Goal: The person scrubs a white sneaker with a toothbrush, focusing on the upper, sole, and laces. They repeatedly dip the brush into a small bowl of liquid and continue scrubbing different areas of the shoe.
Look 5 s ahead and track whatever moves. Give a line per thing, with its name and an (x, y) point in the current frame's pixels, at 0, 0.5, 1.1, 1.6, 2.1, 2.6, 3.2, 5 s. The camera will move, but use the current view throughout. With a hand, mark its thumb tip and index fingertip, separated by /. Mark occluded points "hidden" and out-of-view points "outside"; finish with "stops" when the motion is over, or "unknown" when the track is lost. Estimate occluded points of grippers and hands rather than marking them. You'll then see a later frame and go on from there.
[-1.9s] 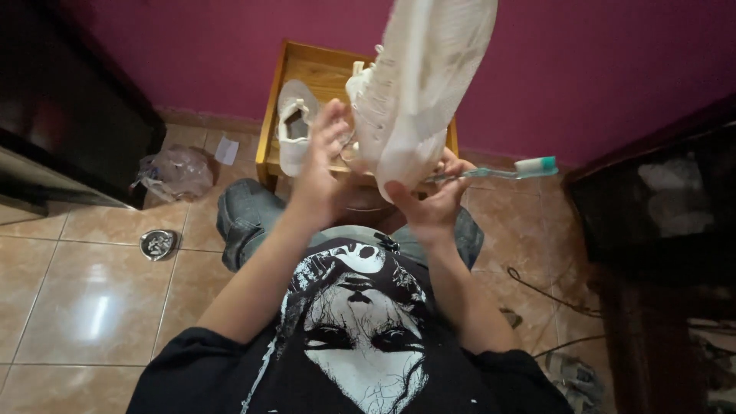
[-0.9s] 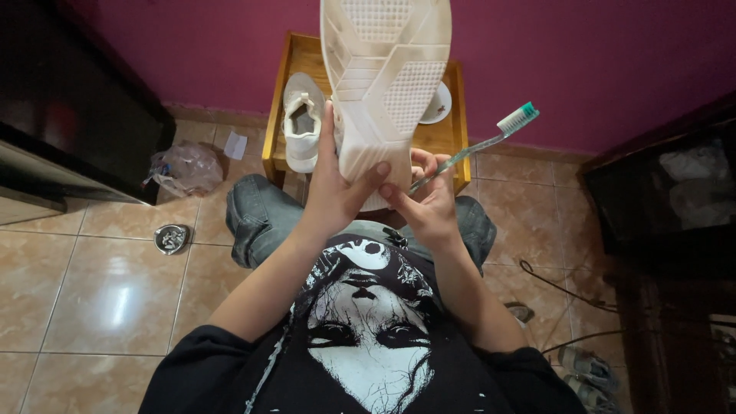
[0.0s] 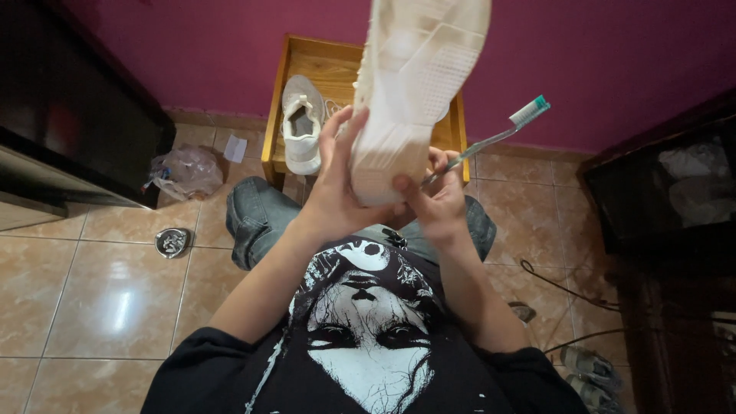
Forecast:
white sneaker: (412, 80) (434, 91) (436, 104) (397, 110) (401, 112) (397, 116) (396, 109) (390, 108)
teal and clear toothbrush: (481, 145) (487, 145) (478, 147) (469, 143) (475, 149) (441, 160) (469, 123) (471, 56)
left hand: (404, 212)/(359, 113) (395, 215)/(377, 137) (389, 218)/(349, 145) (370, 210)/(316, 132) (374, 211)/(327, 136) (375, 209)/(331, 135) (375, 207)/(325, 131) (342, 230)/(300, 135)
right hand: (403, 179)/(436, 163) (399, 183)/(429, 164) (453, 180)/(450, 181) (485, 173)/(474, 150) (496, 177)/(479, 155) (466, 174)/(461, 156) (483, 150)/(477, 134) (450, 79)/(478, 37)

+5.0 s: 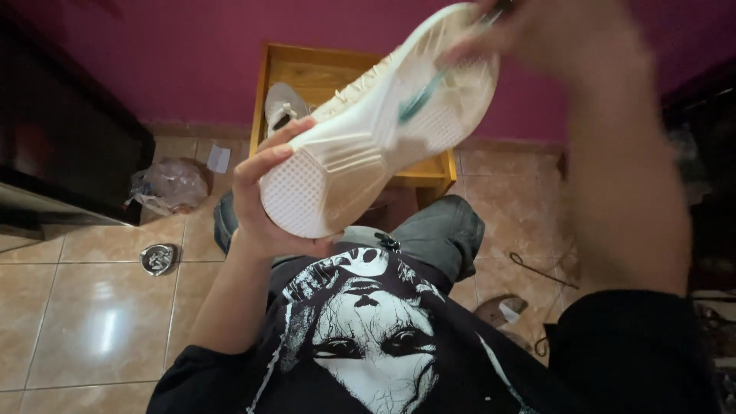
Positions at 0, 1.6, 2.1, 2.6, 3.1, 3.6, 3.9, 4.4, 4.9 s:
white sneaker: (376, 122) (363, 105) (361, 102) (364, 107) (357, 109) (366, 111) stops
teal and clear toothbrush: (451, 63) (449, 46) (440, 59) (432, 71) (423, 84) (440, 48) (451, 24) (416, 97) (461, 36)
left hand: (335, 246)/(286, 154) (332, 219)/(263, 148) (335, 225)/(261, 149) (340, 224)/(268, 152) (339, 234)/(272, 154) (341, 229)/(272, 157) (344, 232)/(280, 159) (344, 238)/(284, 161) (344, 240)/(279, 160)
right hand: (431, 87)/(456, 45) (435, 54)/(477, 20) unknown

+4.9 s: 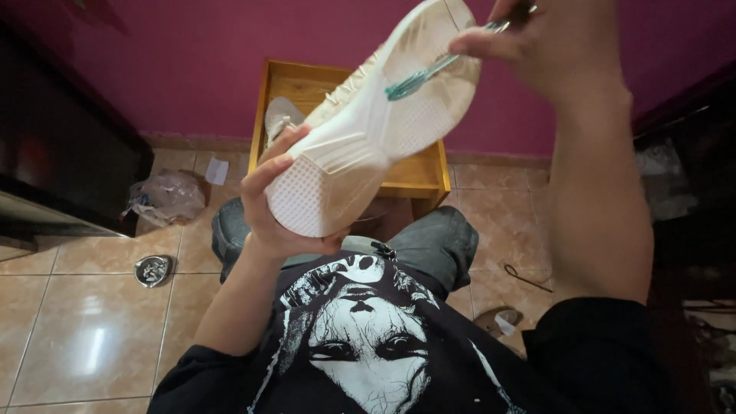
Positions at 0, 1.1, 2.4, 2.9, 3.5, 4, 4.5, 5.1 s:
white sneaker: (370, 121) (365, 123) (351, 115) (356, 116) (380, 124) (387, 123) (391, 130) (395, 129)
teal and clear toothbrush: (454, 55) (436, 87) (389, 100) (382, 146) (412, 165) (392, 182) (440, 156) (416, 177)
left hand: (346, 241)/(288, 164) (344, 243)/(287, 162) (353, 231)/(292, 167) (359, 222)/(300, 166) (381, 219)/(335, 162) (379, 220)/(335, 162) (382, 225)/(337, 167) (385, 227)/(337, 163)
right hand: (443, 57)/(491, 39) (432, 86)/(465, 61) (391, 98)/(430, 94) (407, 149)/(414, 165) (416, 181)/(426, 197) (404, 191)/(409, 202) (447, 173)/(447, 182) (425, 187)/(424, 198)

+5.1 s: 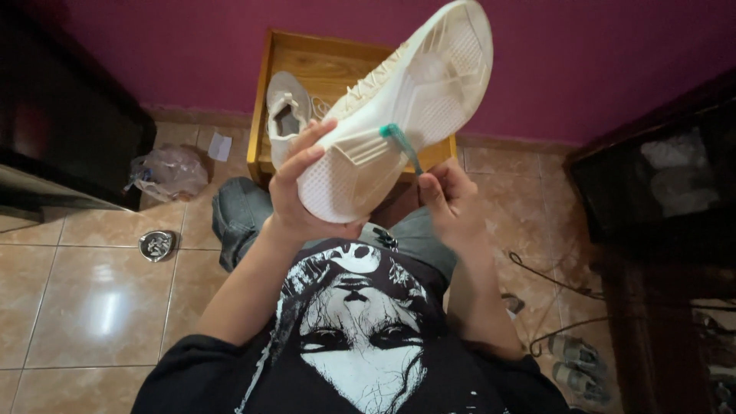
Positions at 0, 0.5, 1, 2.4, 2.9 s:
white sneaker: (391, 113) (378, 102) (374, 109) (365, 102) (359, 103)
teal and clear toothbrush: (415, 163) (399, 160) (427, 140) (420, 143) (407, 147)
left hand: (378, 218)/(326, 148) (370, 194)/(322, 130) (360, 204)/(309, 139) (369, 203)/(304, 158) (353, 208)/(283, 145)
right hand: (425, 175)/(423, 187) (408, 166)/(407, 177) (434, 166)/(431, 140) (425, 186)/(417, 178) (418, 177)/(413, 149)

